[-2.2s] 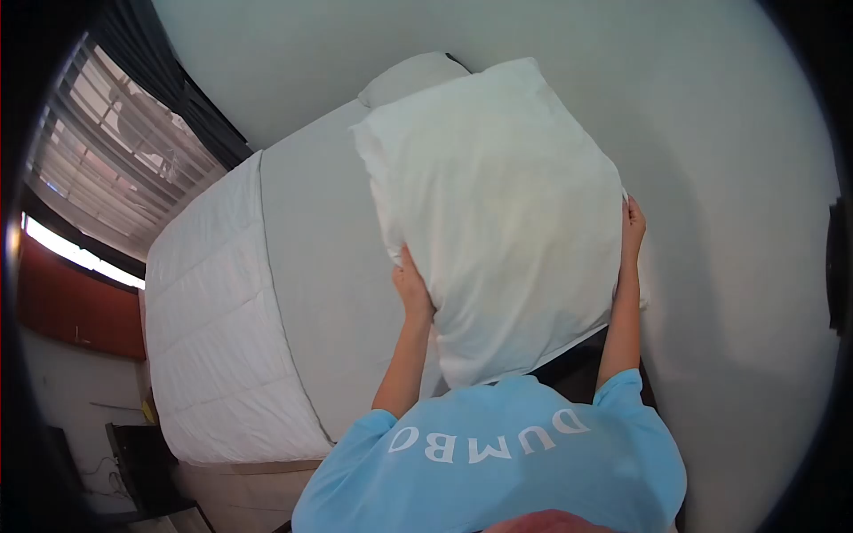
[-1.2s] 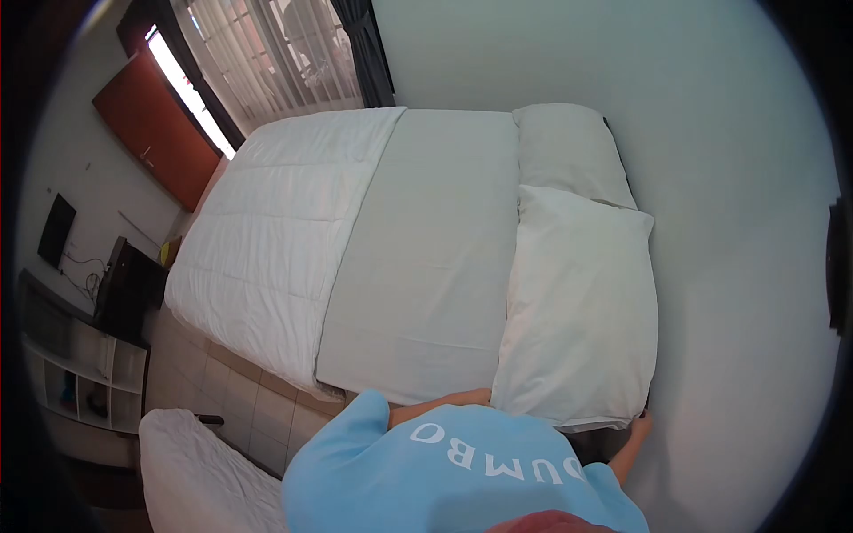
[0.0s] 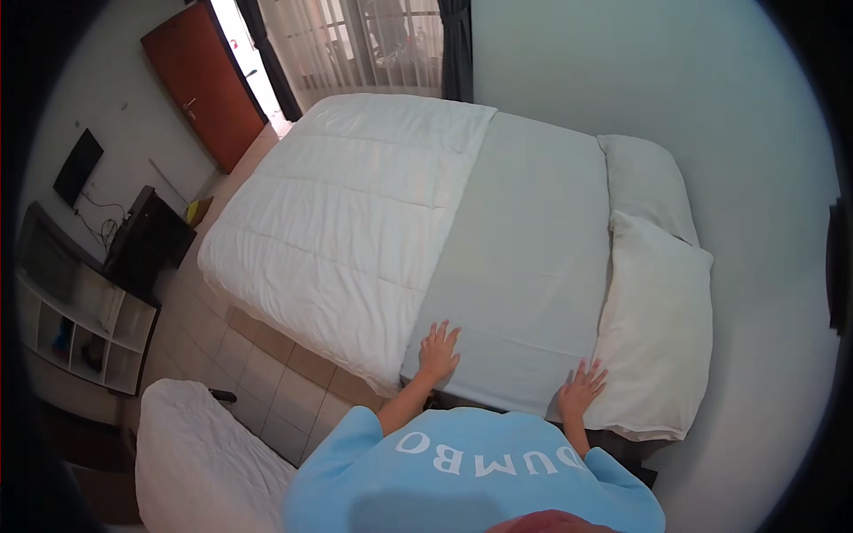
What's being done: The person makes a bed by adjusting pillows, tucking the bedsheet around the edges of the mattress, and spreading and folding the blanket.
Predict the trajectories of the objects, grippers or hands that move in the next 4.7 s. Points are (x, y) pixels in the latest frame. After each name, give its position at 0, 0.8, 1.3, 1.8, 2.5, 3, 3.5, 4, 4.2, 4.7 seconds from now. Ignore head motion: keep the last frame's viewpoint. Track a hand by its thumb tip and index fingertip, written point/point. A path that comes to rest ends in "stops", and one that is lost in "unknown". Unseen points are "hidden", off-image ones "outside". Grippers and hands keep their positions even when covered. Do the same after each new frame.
white quilted blanket: (353, 220) (343, 217) (337, 215) (319, 210) (325, 208) (323, 214) (341, 219) (297, 232) (260, 249) (159, 346)
left hand: (456, 355)/(459, 332) (395, 357)/(397, 342) (394, 363)/(401, 350) (362, 345)/(369, 324) (322, 339)/(323, 337) (331, 343)/(331, 341) (410, 322)/(403, 318) (387, 359)/(397, 353) (357, 378)/(368, 376) (275, 419)/(279, 412)
right hand: (572, 385)/(586, 360) (509, 389)/(517, 369) (428, 373)/(422, 360) (383, 334)/(383, 314) (385, 371)/(397, 363) (387, 372)/(395, 367) (381, 367)/(387, 362) (412, 353)/(417, 338) (423, 367)/(428, 345) (377, 376)/(392, 374)

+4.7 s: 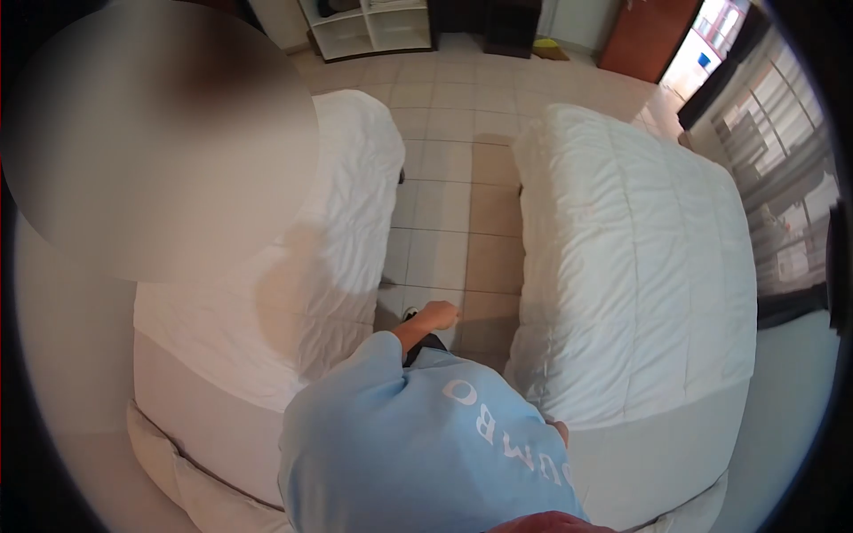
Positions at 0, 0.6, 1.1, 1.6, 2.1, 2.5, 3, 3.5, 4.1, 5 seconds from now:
white quilted blanket: (273, 273) (273, 273) (267, 254) (258, 257) (250, 214) (231, 206) (239, 218) stops
mattress with light gray bedsheet: (213, 420) (213, 420) (213, 420) (213, 420) (213, 420) (213, 420) (213, 420) (248, 356) (260, 360) (278, 329)
left hand: (449, 319)/(458, 315) (296, 260)/(293, 246) (282, 407)/(282, 425) (308, 377)/(307, 377) (202, 265)/(210, 253) (117, 254)/(124, 260) (272, 302)/(256, 303) (290, 307)/(291, 309) (307, 311)/(309, 313) (285, 335)/(258, 335)
right hand: (546, 421)/(548, 429) (399, 276)/(402, 271) (369, 246)/(370, 243) (341, 289)/(342, 286) (301, 277)/(302, 285) (205, 185)/(213, 177) (288, 261)/(269, 260) (304, 259)/(305, 259) (319, 262)/(320, 261) (372, 289)/(370, 289)

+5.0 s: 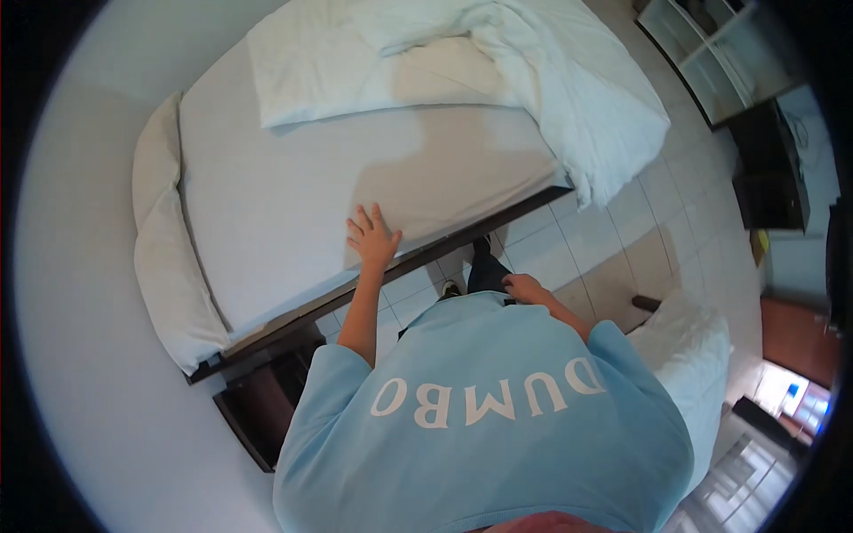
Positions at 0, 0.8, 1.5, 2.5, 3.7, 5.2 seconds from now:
white quilted blanket: (473, 60) (480, 76) (489, 71) (507, 38) stops
mattress with light gray bedsheet: (360, 180) (360, 180) (360, 180) (465, 127) (495, 159) (527, 155)
left hand: (398, 234)/(374, 205) (524, 212)/(528, 207) (575, 124)/(560, 123) (566, 107)/(572, 97) (590, 166)/(576, 177) (583, 170)/(581, 164)
right hand: (507, 288)/(504, 280) (556, 179)/(555, 180) (593, 180)/(600, 180) (640, 141)/(655, 133) (630, 145)/(629, 148) (626, 136)/(620, 140)

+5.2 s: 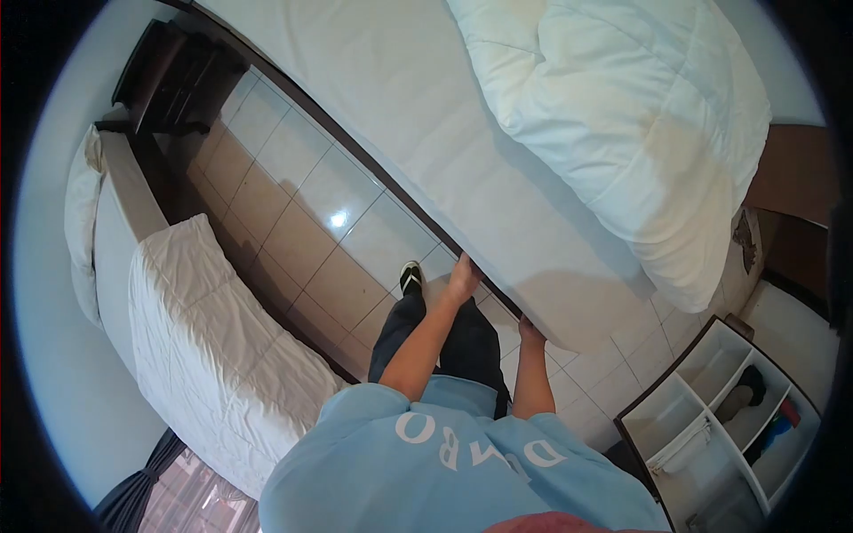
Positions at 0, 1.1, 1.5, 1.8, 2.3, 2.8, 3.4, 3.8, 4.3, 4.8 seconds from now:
white quilted blanket: (626, 120) (626, 120) (626, 120) (626, 120) (626, 120) (626, 120) (626, 120) (626, 120) (626, 120) (677, 89)
mattress with light gray bedsheet: (440, 147) (435, 138) (435, 129) (418, 109) (387, 107) (506, 245) (585, 302) (574, 267) (704, 20) (704, 20)
left hand: (470, 246)/(483, 243) (483, 236)/(499, 231) (480, 231)/(493, 226) (471, 246)/(475, 242) (402, 285)/(407, 272) (535, 363)/(566, 346) (583, 357)/(627, 342) (585, 354)/(597, 337) (676, 358)/(686, 351) (703, 273)/(709, 254)
right hand: (553, 308)/(546, 300) (558, 305)/(557, 292) (580, 312)/(571, 297) (594, 312)/(580, 294) (610, 343)/(603, 323) (588, 350)/(593, 334) (601, 369)/(598, 356) (579, 381)/(579, 370) (620, 371)/(616, 360) (712, 333)/(710, 323)

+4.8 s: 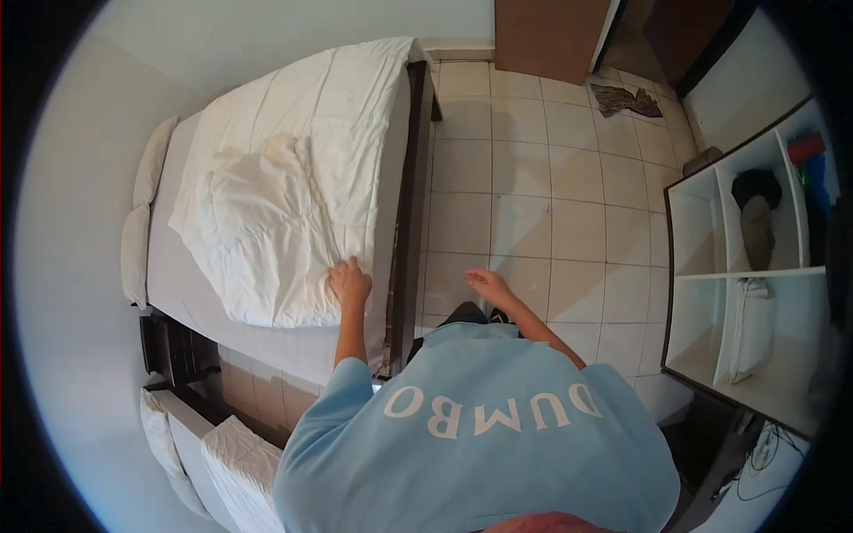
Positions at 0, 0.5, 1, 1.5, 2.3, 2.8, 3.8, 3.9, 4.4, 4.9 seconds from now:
white quilted blanket: (293, 193) (297, 170) (291, 154) (300, 157) (288, 190) (289, 199) (272, 213) stops
left hand: (362, 276)/(353, 262) (367, 150)/(349, 131) (377, 84)/(355, 82) (361, 73)/(345, 79) (355, 81)/(343, 89) (387, 98)/(381, 105) (377, 40)/(352, 40) (378, 40)/(353, 39) (350, 41)/(329, 50) (285, 65)/(270, 76)
right hand: (470, 280)/(466, 274) (448, 173)/(446, 172) (426, 54)/(420, 73) (405, 35)/(400, 46) (283, 52)/(276, 49) (334, 108)/(316, 122) (464, 25)/(465, 30) (466, 19)/(468, 23) (425, 18)/(426, 23) (366, 15)/(368, 18)

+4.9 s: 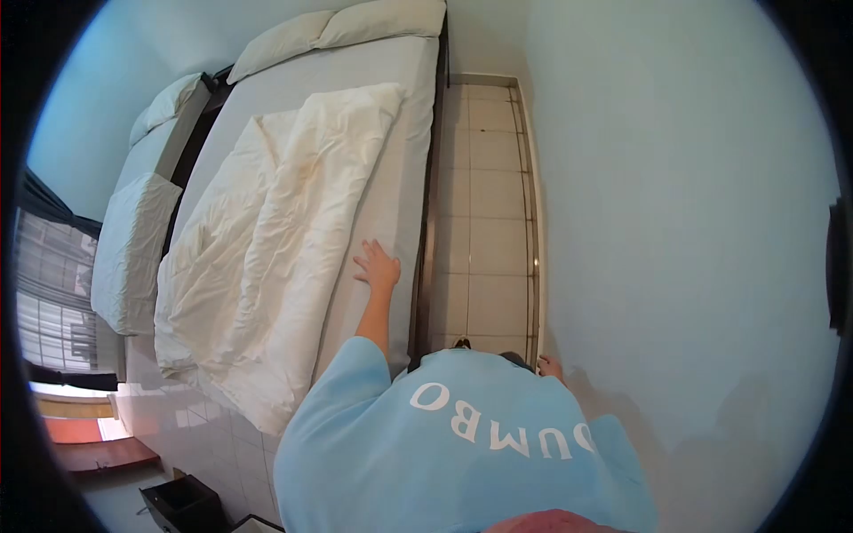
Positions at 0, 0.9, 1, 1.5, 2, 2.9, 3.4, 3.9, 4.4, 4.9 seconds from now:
mattress with light gray bedsheet: (384, 200) (384, 200) (384, 200) (384, 200) (341, 105) (340, 82) (339, 52) (339, 52) (339, 52) (347, 70)
left hand: (397, 263)/(373, 243) (410, 173)/(375, 166) (408, 162)/(376, 156) (408, 130)/(389, 128) (408, 118)/(403, 116) (411, 128)/(410, 130) (410, 78)/(403, 73) (403, 75)/(391, 65) (408, 84)/(404, 75) (409, 77)/(400, 71)
right hand: (538, 360)/(540, 357) (525, 171)/(525, 173) (506, 147)/(507, 152) (459, 104)/(452, 98) (414, 62)/(408, 61) (421, 64)/(418, 65) (404, 65)/(388, 59) (420, 63)/(400, 53) (426, 63)/(406, 55) (425, 50)/(426, 56)

